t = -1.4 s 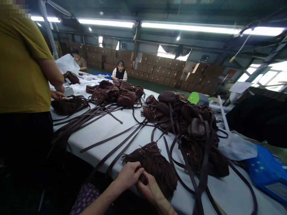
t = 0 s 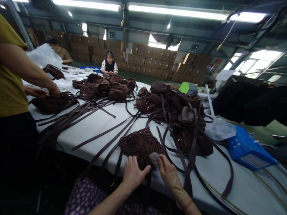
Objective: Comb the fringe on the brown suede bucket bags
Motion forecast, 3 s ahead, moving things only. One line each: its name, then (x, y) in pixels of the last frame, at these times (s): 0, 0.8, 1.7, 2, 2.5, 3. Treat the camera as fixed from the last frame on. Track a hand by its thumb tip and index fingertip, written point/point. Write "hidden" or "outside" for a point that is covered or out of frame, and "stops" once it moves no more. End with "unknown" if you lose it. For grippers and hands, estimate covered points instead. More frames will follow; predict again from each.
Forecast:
pale lilac plastic comb: (155, 159) (150, 154) (138, 168) (138, 203) (150, 164) hidden
brown suede fringed bucket bag: (142, 149) (143, 149) (142, 150) (142, 151) (140, 154) (141, 155)
left hand: (146, 167)/(137, 161) (140, 168)/(140, 172) (147, 168)/(145, 166) unknown
right hand: (160, 159)/(157, 158) (155, 152)/(152, 146) (141, 164)/(136, 159) (148, 185)/(141, 174) (153, 163)/(152, 157) (134, 171)/(131, 162)

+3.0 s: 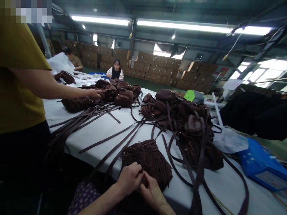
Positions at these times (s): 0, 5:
brown suede fringed bucket bag: (148, 162) (146, 153)
left hand: (141, 170)/(140, 173) (143, 168)/(142, 149)
right hand: (139, 179)/(136, 169) (178, 172)/(173, 170)

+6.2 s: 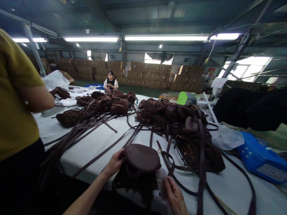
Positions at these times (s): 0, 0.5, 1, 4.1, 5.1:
pale lilac plastic comb: (161, 180) (159, 174) (152, 150) hidden (171, 150)
brown suede fringed bucket bag: (139, 171) (137, 169) (144, 172) (141, 145) (145, 152)
left hand: (128, 158)/(129, 152) (141, 146)/(138, 142) (149, 136)/(142, 144) (141, 123)/(138, 125) (144, 126)/(140, 128)
right hand: (165, 179)/(162, 178) (163, 173)/(160, 175) (158, 153)/(156, 157) unknown

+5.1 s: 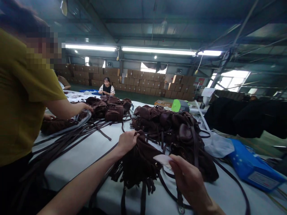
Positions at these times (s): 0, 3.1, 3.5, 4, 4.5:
pale lilac plastic comb: (163, 159) (159, 173) (150, 182) (132, 184) (156, 209)
brown suede fringed bucket bag: (138, 161) (131, 187) (131, 185) (130, 182) (127, 172)
left hand: (137, 134)/(134, 136) (148, 163)/(145, 174) (136, 161)/(136, 164) (130, 155)/(126, 158) (123, 143)/(120, 147)
right hand: (170, 168)/(164, 165) (164, 169)/(161, 168) (155, 181)/(151, 176) (136, 184)/(131, 188) (162, 196)/(159, 192)

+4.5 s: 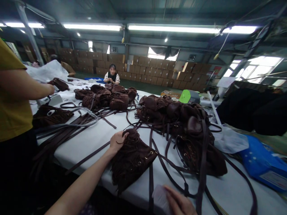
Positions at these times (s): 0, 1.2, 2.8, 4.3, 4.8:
pale lilac plastic comb: (161, 198) (168, 170) (132, 194) (126, 195) (126, 165)
brown suede fringed bucket bag: (132, 160) (129, 157) (133, 164) (134, 151) (136, 144)
left hand: (128, 132)/(125, 136) (144, 180)/(149, 173) (149, 162)/(150, 157) (129, 131)/(127, 132) (138, 122)/(135, 121)
right hand: (168, 188)/(164, 182) (173, 172)/(170, 172) (135, 187)/(133, 184) (133, 188)/(130, 184) (134, 166)/(128, 165)

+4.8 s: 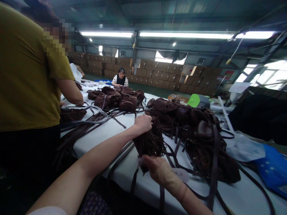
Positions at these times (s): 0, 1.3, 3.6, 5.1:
pale lilac plastic comb: (141, 161) hidden (143, 172) (146, 179)
brown suede fringed bucket bag: (149, 143) (138, 155) (144, 157) (132, 153)
left hand: (152, 123)/(148, 122) (144, 151)/(144, 157) (143, 141)/(140, 142) (139, 155)/(140, 154)

